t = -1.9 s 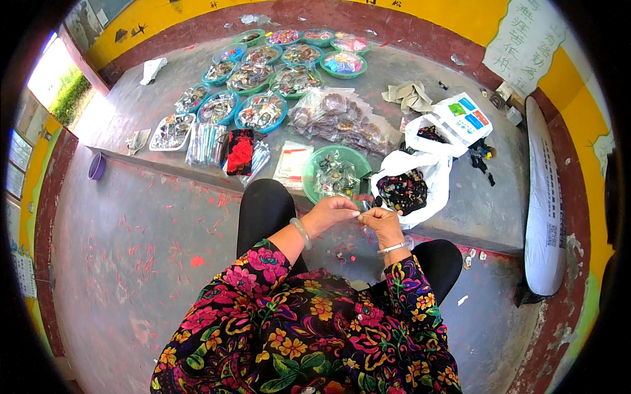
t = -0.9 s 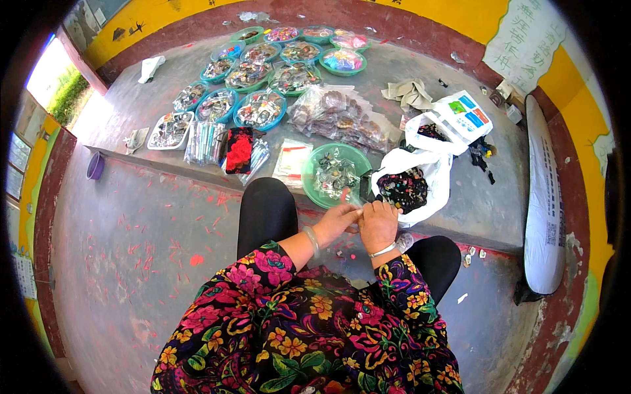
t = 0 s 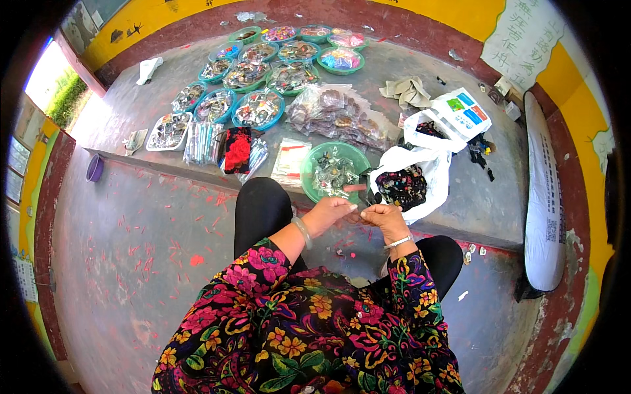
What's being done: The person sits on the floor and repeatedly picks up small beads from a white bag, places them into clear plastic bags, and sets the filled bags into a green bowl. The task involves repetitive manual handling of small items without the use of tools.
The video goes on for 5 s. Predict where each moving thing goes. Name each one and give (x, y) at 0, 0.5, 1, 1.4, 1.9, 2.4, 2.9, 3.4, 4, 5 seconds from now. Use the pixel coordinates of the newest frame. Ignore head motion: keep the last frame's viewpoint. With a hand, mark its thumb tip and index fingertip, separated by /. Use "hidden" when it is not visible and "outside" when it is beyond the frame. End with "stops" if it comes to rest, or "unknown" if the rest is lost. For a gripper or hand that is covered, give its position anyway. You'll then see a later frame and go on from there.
small clear zip bag with red strip: (355, 196) (353, 196) (353, 200) (345, 219) (345, 219) (346, 222) (350, 225) (352, 215) stops
left hand: (352, 206)/(356, 211) (353, 207)/(356, 207) (346, 193)/(354, 193) (343, 211)/(348, 210) (346, 219)/(343, 218) (346, 222)/(346, 219) (352, 220)/(353, 216) (351, 218)/(352, 216) (351, 216)/(351, 214) (350, 225)/(356, 218)
right hand: (363, 213)/(362, 214) (360, 215)/(362, 215) (355, 216)/(359, 216) (357, 228)/(362, 227) (354, 225)/(352, 214) (352, 231)/(354, 228) (351, 236)/(355, 236) (358, 217)/(356, 221) (361, 218)/(361, 214) (358, 217)/(357, 216)

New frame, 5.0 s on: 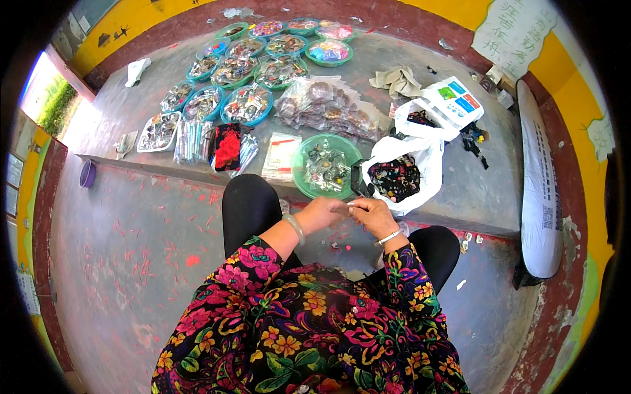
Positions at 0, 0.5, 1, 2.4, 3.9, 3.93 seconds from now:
small clear zip bag with red strip: (343, 210) (342, 207) hidden (346, 194) stops
left hand: (343, 217)/(349, 211) (345, 211)/(349, 206) (336, 199)/(342, 198) (340, 193)/(344, 190) stops
right hand: (351, 210)/(350, 208) (354, 208)/(350, 204) (344, 214)/(337, 196) (393, 194)/(395, 195) (402, 170)/(402, 169) (404, 167)/(403, 166)

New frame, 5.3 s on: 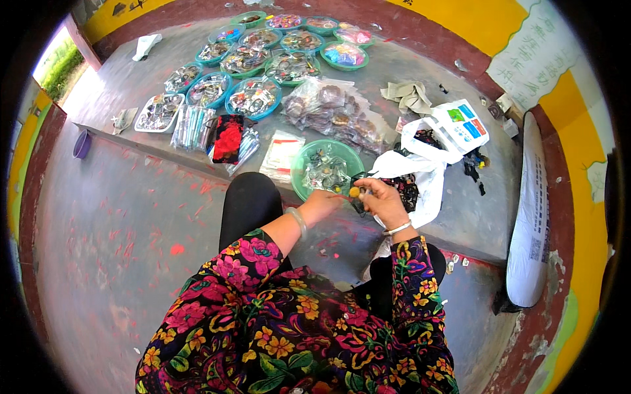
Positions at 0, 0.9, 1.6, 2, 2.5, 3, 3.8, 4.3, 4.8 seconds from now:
handful of small dark and yellow beads: (357, 192) (350, 203) (355, 207) (352, 208) (350, 207) (352, 208) (350, 204) (348, 208) (345, 212)
left hand: (341, 200)/(345, 202) (344, 206)/(347, 203) (343, 205)/(351, 206) (344, 207)/(349, 210) (346, 207)/(349, 212) (346, 206)/(352, 211) (346, 213)/(351, 201) stops
right hand: (361, 195)/(356, 186) (355, 204)/(351, 201) (354, 211)/(350, 204) (358, 204)/(352, 195) (356, 206)/(347, 187) (357, 210)/(346, 184) (361, 203)/(353, 176) (357, 206)/(346, 184) (341, 221)/(337, 189)

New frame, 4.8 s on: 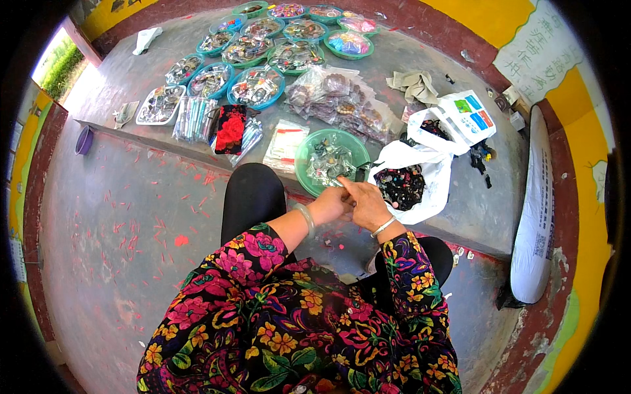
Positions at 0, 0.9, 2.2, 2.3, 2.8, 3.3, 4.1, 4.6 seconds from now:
left hand: (353, 208)/(355, 202) (353, 189)/(362, 184) (347, 181)/(355, 185) (347, 180)/(355, 185) (351, 184)/(359, 189) (346, 178)/(356, 184) (349, 182)/(355, 190) (349, 183)/(355, 189)
right hand: (345, 212)/(341, 179) (364, 188)/(365, 183) (362, 189)/(362, 182) (361, 190)/(361, 183) (349, 198)/(351, 193) (362, 187)/(365, 177) (357, 191)/(356, 186) (359, 193)/(359, 188)

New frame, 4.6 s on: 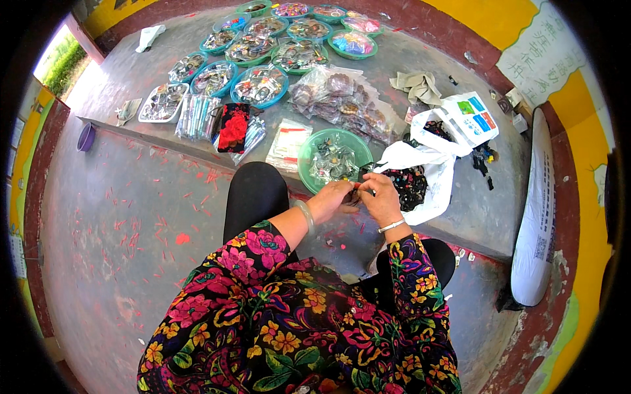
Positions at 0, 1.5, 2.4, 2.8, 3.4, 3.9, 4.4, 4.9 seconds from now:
handful of small dark and yellow beads: (352, 198) (354, 202) (355, 192) (355, 197) (355, 190) (352, 193) (356, 214) (356, 218)
left hand: (352, 183)/(359, 190) (356, 192)/(364, 190) (352, 182)/(360, 177) (356, 188)/(365, 186) (351, 178)/(361, 175) (348, 182)/(357, 181) (351, 203)/(360, 199) (346, 207)/(353, 204)
right hand: (362, 194)/(362, 188) (359, 197)/(359, 195) (366, 190)/(365, 181) (364, 194)/(366, 190) (360, 186)/(363, 184) (360, 188)/(359, 189) (362, 206)/(361, 207) (359, 212)/(362, 215)

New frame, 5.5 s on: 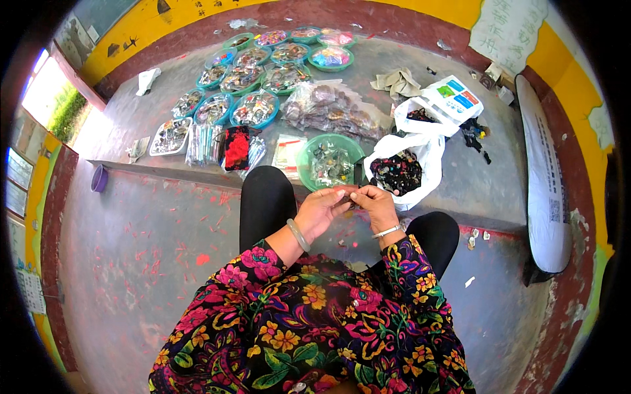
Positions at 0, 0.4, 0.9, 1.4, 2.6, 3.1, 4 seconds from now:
small clear zip bag with red strip: (347, 197) (346, 197) (345, 198) (345, 203) (344, 214) (346, 215) (349, 209)
left hand: (341, 191)/(349, 188) (336, 191)/(344, 188) (342, 196)/(351, 194) (345, 206)/(350, 201) (344, 211)/(348, 206) (345, 213)/(349, 209) (347, 208)/(351, 204)
right hand: (354, 194)/(354, 196) (354, 193)/(353, 196) (352, 192)/(353, 190) (349, 200)/(350, 199) (349, 207)/(351, 206) (351, 206)/(353, 208) (355, 202)/(356, 203)

